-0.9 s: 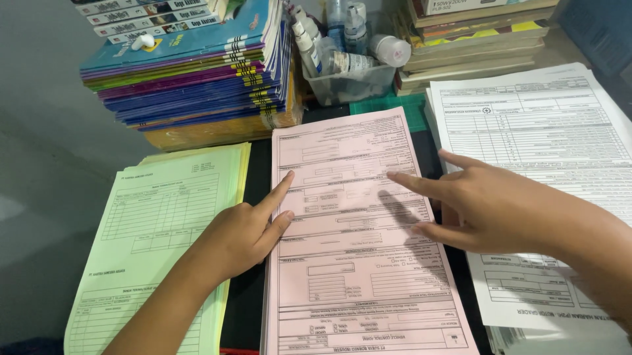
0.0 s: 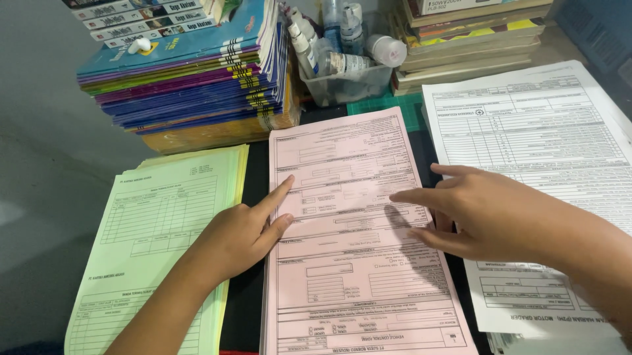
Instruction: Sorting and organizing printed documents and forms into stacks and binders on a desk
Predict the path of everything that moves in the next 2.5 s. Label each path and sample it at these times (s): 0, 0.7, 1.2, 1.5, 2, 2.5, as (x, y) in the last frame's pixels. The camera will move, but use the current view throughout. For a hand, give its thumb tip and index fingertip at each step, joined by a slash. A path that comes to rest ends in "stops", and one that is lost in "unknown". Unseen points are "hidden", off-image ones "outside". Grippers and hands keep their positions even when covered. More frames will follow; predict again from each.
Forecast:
left hand: (288, 221)/(292, 177) (270, 226)/(284, 165) (265, 211)/(268, 158) (277, 201)/(272, 161) (283, 209)/(278, 162) (285, 204)/(277, 162)
right hand: (413, 239)/(387, 201) (437, 225)/(394, 162) (429, 197)/(401, 149) (417, 208)/(396, 156) (414, 213)/(392, 157) (409, 209)/(389, 154)

